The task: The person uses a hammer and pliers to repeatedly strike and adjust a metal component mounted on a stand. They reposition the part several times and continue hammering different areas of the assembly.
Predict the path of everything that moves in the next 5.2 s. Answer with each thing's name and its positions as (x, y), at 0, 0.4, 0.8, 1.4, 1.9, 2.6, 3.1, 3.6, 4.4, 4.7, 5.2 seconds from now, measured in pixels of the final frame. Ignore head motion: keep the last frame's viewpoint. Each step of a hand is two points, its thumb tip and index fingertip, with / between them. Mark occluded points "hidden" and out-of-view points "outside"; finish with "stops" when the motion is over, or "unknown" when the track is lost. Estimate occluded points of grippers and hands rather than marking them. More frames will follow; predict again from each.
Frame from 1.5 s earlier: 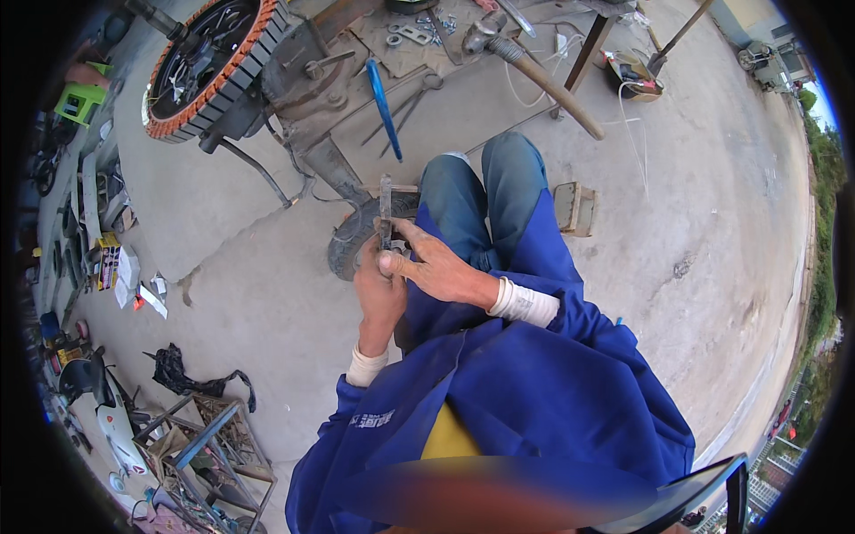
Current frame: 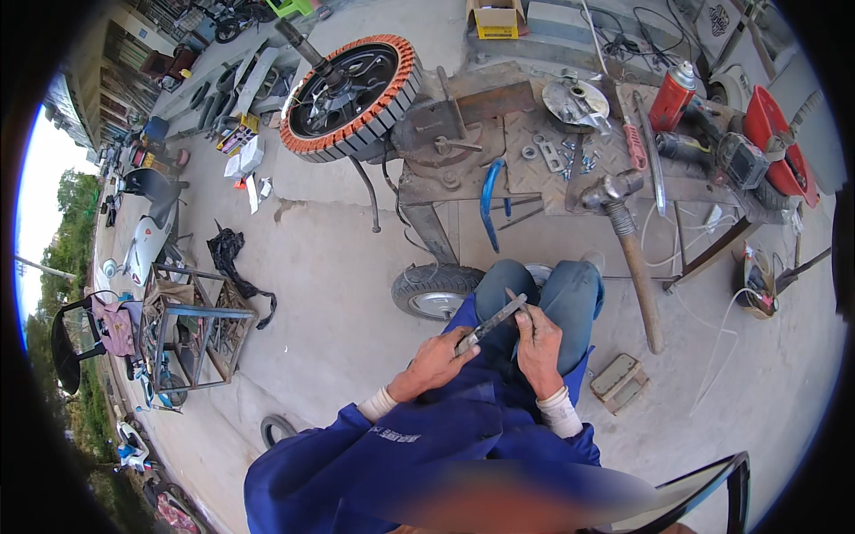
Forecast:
metal locking pliers: (484, 328) (486, 318) (490, 303) (453, 197) (468, 187) (461, 197) (461, 197) (461, 197) (461, 197) (477, 181) (449, 226)
thin metal punch: (516, 299) (525, 295) (541, 294) (550, 297) (548, 296) (547, 293) (542, 295) (542, 294) (539, 295) (545, 299) (546, 303)
left hand: (477, 348)/(469, 331) (479, 342)/(473, 318) (482, 332)/(483, 319) (464, 203)/(440, 180) (480, 200)/(457, 175) (404, 221)/(388, 211) (286, 135)/(271, 121) (333, 79)/(305, 60) (473, 221)/(433, 197) (482, 204)/(455, 178) (445, 242)/(453, 227)
right hand: (520, 312)/(520, 309) (528, 306)/(528, 301) (541, 303)/(543, 299) (563, 304)/(543, 312) (559, 303)/(543, 311) (557, 301)/(542, 310) (554, 303)/(538, 312) stops

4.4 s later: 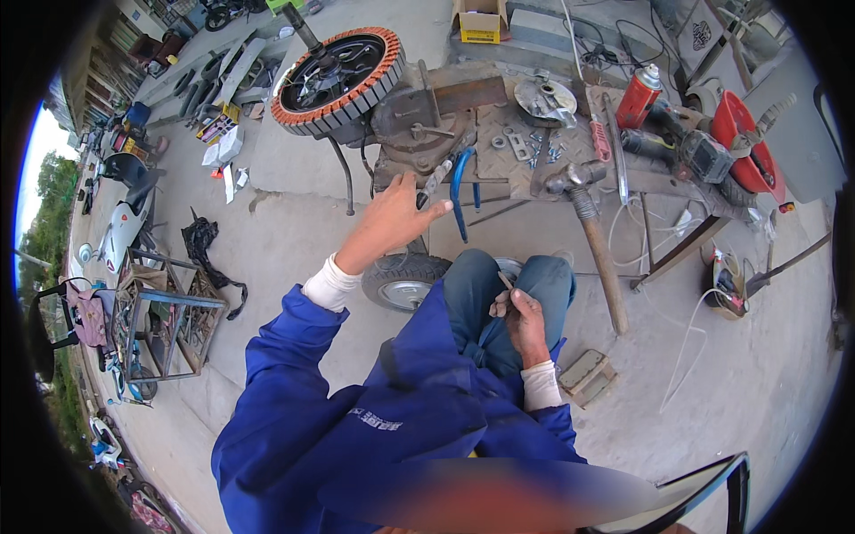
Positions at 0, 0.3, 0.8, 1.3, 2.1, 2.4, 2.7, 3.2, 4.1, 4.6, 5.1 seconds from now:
metal locking pliers: (436, 180) (450, 169) (421, 207) (422, 238) (409, 242) (396, 231) (379, 216) (307, 115) (347, 148) (379, 182) (405, 275)
thin metal punch: (506, 282) (512, 285) (513, 289) (481, 203) (455, 194) (442, 180) (424, 159) (358, 47) (379, 79) (435, 101) (462, 168)
left hand: (444, 205)/(407, 183) (453, 191)/(428, 167) (417, 223)/(424, 210) (407, 279)/(414, 255) (398, 278)/(399, 268) (387, 269)/(388, 261) (371, 256)/(371, 246) (297, 143)/(318, 130) (340, 194)/(361, 174) (395, 241)/(374, 190) (363, 311)/(426, 270)
right hand: (517, 289)/(500, 298) (520, 288)/(502, 298) (522, 290)/(504, 300) (486, 212)/(487, 229) (450, 198)/(456, 212) (441, 184)/(447, 200) (426, 166)/(428, 180) (379, 90)/(401, 54) (361, 146)/(377, 120) (363, 169)/(359, 149) (456, 168)/(419, 188)

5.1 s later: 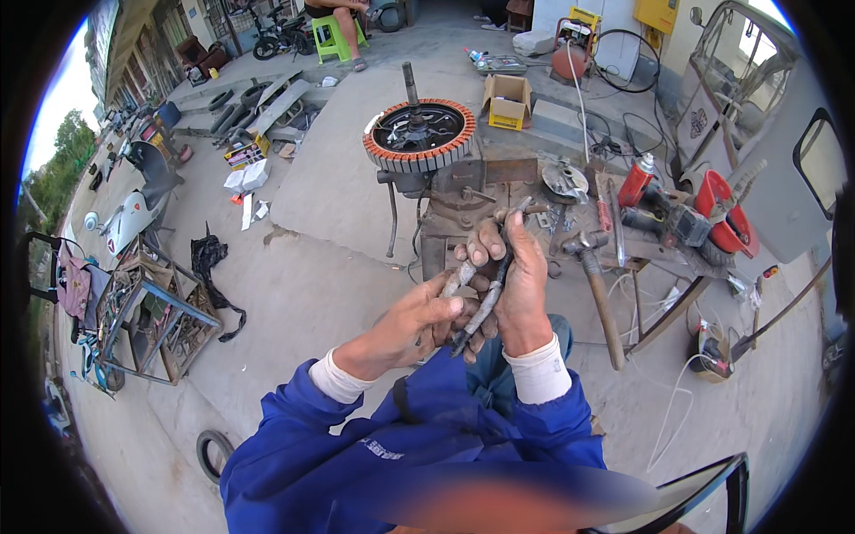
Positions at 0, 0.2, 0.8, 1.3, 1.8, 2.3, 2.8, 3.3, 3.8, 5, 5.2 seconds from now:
metal locking pliers: (484, 278) (488, 292) (484, 357) (474, 352) (484, 336) (476, 323) (480, 303) (484, 250) (482, 210) (410, 171) (406, 166)
thin metal punch: (530, 210) (526, 235) (522, 318) (520, 326) (530, 309) (513, 293) (518, 266) (510, 207) (498, 179) (431, 140) (427, 140)
wooden-handled ball-peen hammer: (598, 292) (598, 292) (598, 292) (598, 292) (598, 292) (598, 292) (598, 292) (598, 292) (598, 292) (597, 302) (612, 252)
left hand: (457, 295)/(486, 286) (458, 321)/(494, 313) (479, 393)/(496, 393) (478, 388)/(480, 375) (489, 364)/(478, 343) (474, 353)/(464, 329) (479, 333)/(468, 310) (499, 271)/(480, 258) (502, 226)/(497, 235) (418, 178)/(420, 200) (413, 179)/(417, 199)
right hand: (525, 210)/(496, 222) (517, 245)/(488, 257) (504, 324)/(480, 320) (508, 332)/(535, 310) (537, 319)/(544, 310) (518, 299)/(517, 296) (518, 270)/(515, 272) (522, 194)/(521, 198) (550, 207)/(562, 197) (586, 312)/(590, 315) (607, 254)/(599, 262)

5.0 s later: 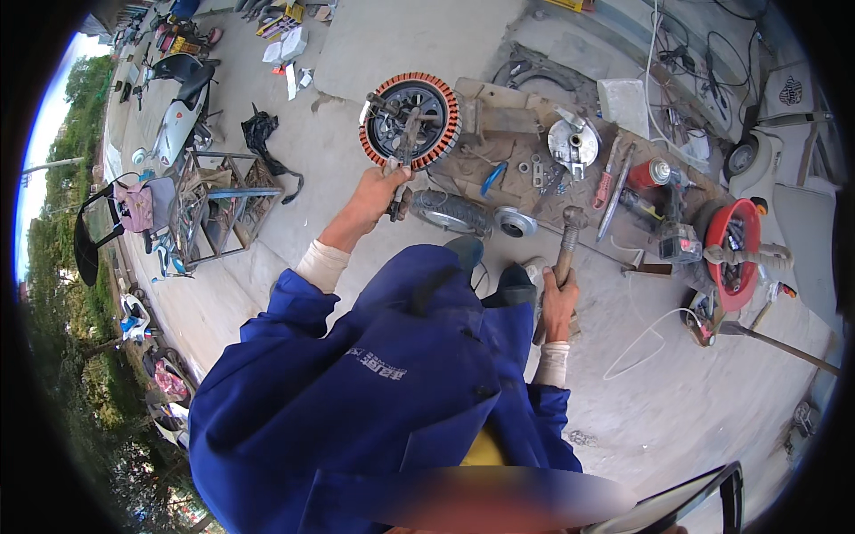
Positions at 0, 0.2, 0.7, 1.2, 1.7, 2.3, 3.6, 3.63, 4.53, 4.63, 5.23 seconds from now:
wooden-handled ball-peen hammer: (564, 262) (558, 262) (477, 195) (474, 196) (470, 199) (469, 197) (482, 198) (487, 197) (460, 196) (474, 197) (479, 195)
right hand: (546, 271)/(554, 270) (543, 270)/(541, 267) (460, 195)/(458, 199) (457, 194)/(456, 199) (453, 196)/(452, 203) (448, 197)/(449, 198) (452, 199)/(454, 200) (456, 199)/(458, 200) (443, 197)/(446, 200) (453, 197)/(456, 201) (456, 197)/(458, 200)

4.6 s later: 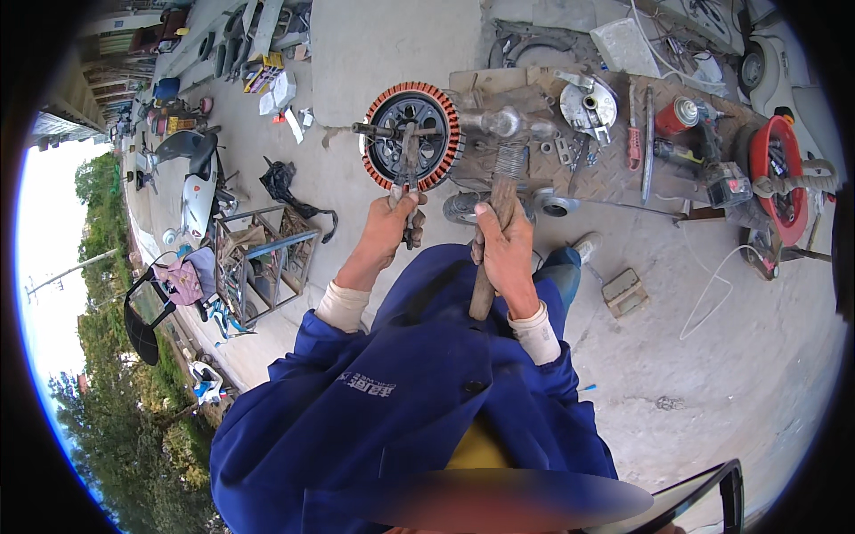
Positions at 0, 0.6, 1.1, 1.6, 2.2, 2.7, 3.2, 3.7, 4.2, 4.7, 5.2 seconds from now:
wooden-handled ball-peen hammer: (502, 198) (507, 194) (494, 204) (516, 197) (511, 194) (515, 200) (510, 180) (506, 182) (508, 186) (504, 187) (515, 186)
right hand: (479, 205)/(484, 207) (482, 205)/(485, 206) (472, 211)/(476, 213) (490, 205)/(493, 205) (487, 206)/(489, 206) (493, 210)/(497, 210) (490, 190)/(493, 189) (482, 195)/(485, 194) (486, 200)/(492, 202) (483, 199)/(488, 201) (491, 196)/(494, 196)

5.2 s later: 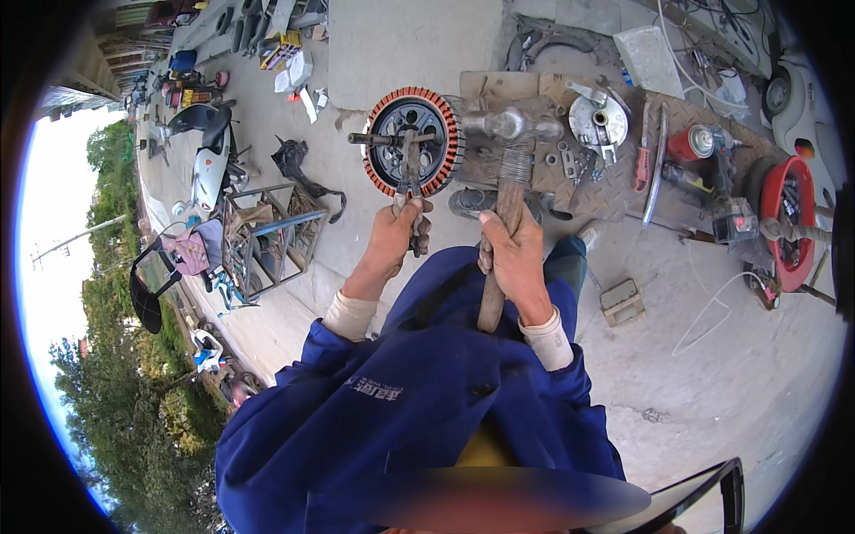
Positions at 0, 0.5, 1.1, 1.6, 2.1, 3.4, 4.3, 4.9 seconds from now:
wooden-handled ball-peen hammer: (509, 204) (509, 205) (504, 203) (492, 197) (525, 184) (548, 196) (500, 214) (471, 209)
right hand: (484, 213)/(488, 211) (479, 215)/(482, 210) (481, 215)/(485, 213) (471, 211)/(474, 207) (498, 192)/(504, 187) (508, 203)/(515, 199) (475, 223)/(480, 220) (451, 218)/(455, 218)

